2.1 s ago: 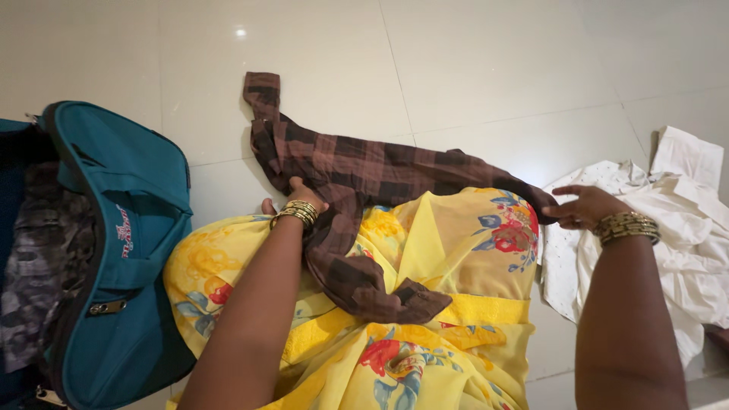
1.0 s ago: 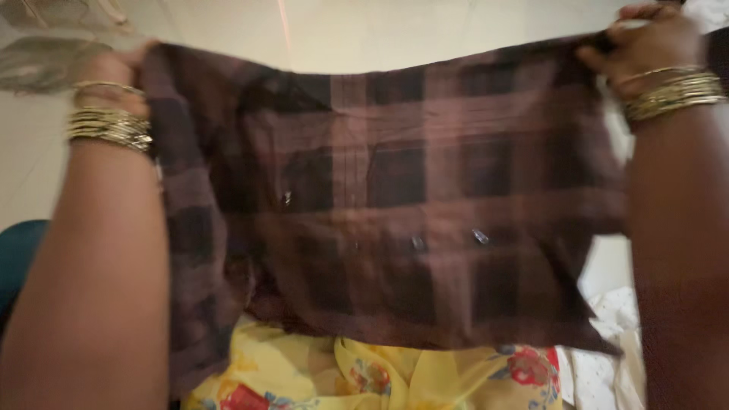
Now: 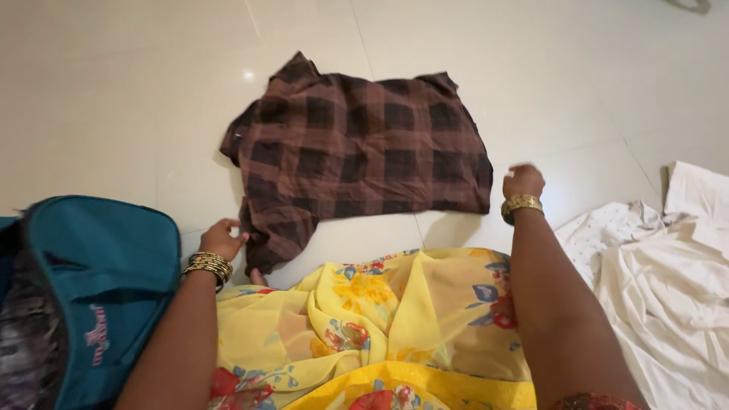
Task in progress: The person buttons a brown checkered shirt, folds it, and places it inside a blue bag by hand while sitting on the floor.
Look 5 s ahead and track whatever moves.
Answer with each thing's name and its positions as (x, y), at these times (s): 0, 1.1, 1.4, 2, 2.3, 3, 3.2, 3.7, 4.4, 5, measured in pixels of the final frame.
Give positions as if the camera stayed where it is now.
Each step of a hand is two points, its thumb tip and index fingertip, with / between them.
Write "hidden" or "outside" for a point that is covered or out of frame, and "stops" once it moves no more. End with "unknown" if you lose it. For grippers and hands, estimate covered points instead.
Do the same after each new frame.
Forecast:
brown checkered shirt: (364, 148) (370, 170) (380, 159) (364, 153) (369, 154) (367, 158) (368, 162) (362, 164) (331, 195) (332, 191)
left hand: (248, 235)/(238, 222) (255, 219)/(250, 227) (259, 216)/(246, 230) (276, 225)/(283, 228) (249, 205)/(257, 216) (292, 203)/(282, 171) (284, 214)/(282, 199) (288, 210)/(282, 173) (245, 254)/(234, 234) (256, 242)/(245, 221)
right hand: (507, 179)/(511, 171) (490, 214)/(498, 205) (507, 201)/(528, 190) (295, 292)/(289, 240) (389, 177)/(397, 154) (418, 181)/(417, 169) (407, 163)/(400, 139) (437, 143)/(433, 132) (442, 160)/(453, 152) (455, 111)/(453, 102)

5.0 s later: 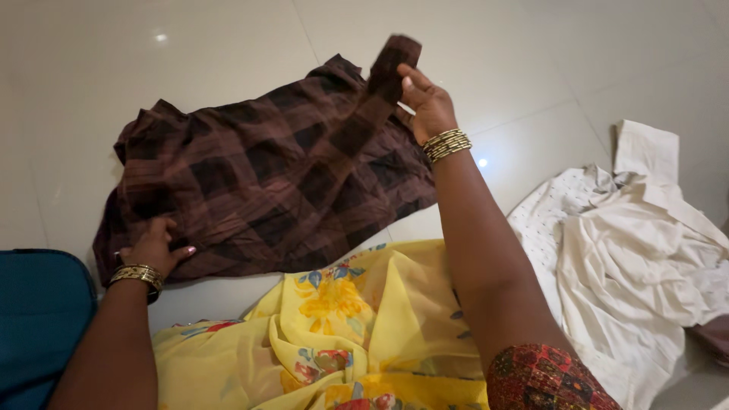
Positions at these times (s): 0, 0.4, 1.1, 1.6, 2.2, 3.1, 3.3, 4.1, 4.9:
brown checkered shirt: (273, 182) (274, 183) (275, 186) (294, 165) (294, 183) (315, 195) (319, 194) (270, 189) (310, 183)
left hand: (192, 251)/(173, 228) (194, 246)/(183, 232) (201, 248)/(193, 237) (195, 253)/(175, 256) (195, 267)/(182, 267) (198, 220)/(156, 198) (237, 222)/(225, 190) (217, 188)/(193, 157) (201, 210)/(201, 210)
right hand: (405, 81)/(402, 68) (466, 93)/(453, 66) (528, 117)/(502, 86) (469, 157)/(474, 154) (432, 162)/(435, 155) (395, 164)/(395, 154) (319, 162)/(318, 153) (162, 52)/(142, 38) (389, 202)/(365, 169)

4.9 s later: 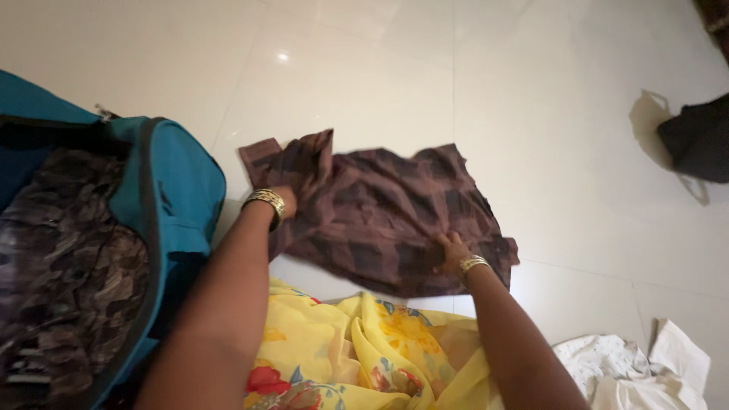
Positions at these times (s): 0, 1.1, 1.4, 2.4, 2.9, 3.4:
brown checkered shirt: (387, 222) (380, 241) (383, 236) (386, 236) (396, 236) (405, 241)
left hand: (289, 197)/(285, 198) (234, 175)/(228, 175) (227, 151)/(223, 154) (339, 159)/(304, 124) (338, 145)/(357, 133) (349, 202)/(347, 173)
right hand: (443, 270)/(434, 234) (515, 191)/(514, 202) (491, 177)/(501, 172) (375, 91)/(376, 85) (376, 124)/(344, 96) unknown

